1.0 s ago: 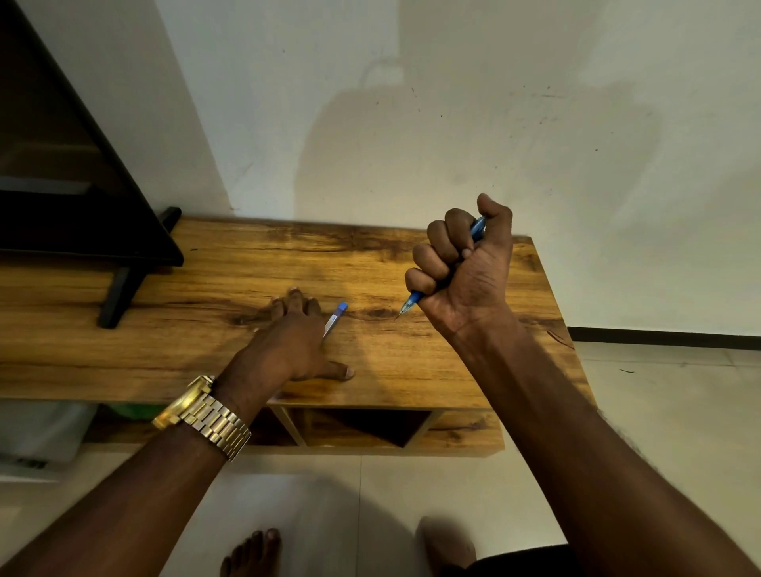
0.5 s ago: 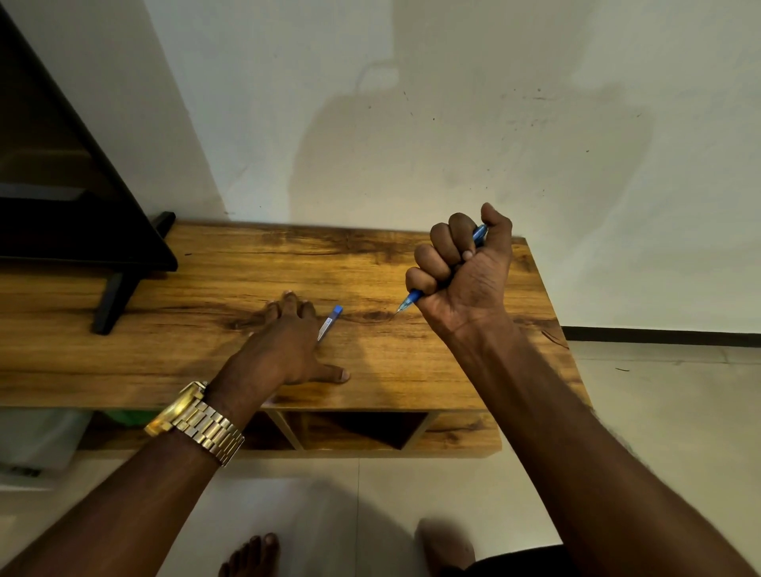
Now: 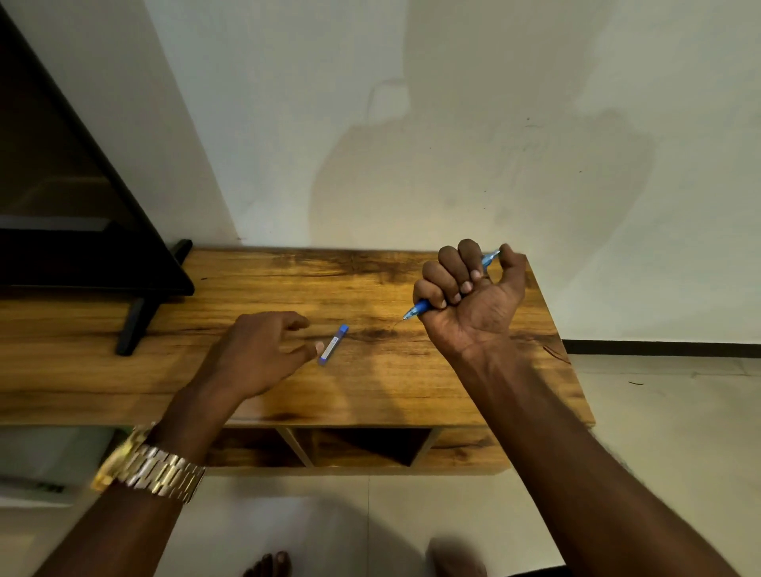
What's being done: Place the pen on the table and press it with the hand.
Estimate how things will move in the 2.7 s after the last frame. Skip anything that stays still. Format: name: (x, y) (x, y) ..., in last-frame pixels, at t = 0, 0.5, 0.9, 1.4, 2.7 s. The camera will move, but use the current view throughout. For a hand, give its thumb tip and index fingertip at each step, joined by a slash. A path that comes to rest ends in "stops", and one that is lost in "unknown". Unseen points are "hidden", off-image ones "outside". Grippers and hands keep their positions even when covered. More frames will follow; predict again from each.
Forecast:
blue pen: (453, 284) (456, 295) (442, 301) (422, 304) (395, 346)
left hand: (324, 345)/(309, 318) (380, 346)/(362, 356) (390, 344)/(368, 349) (393, 346)/(376, 339) (344, 355)/(331, 361)
right hand: (493, 244)/(473, 280) (489, 260)/(479, 288) (471, 263)/(465, 293) (443, 254)/(428, 282) (389, 339)/(399, 337)

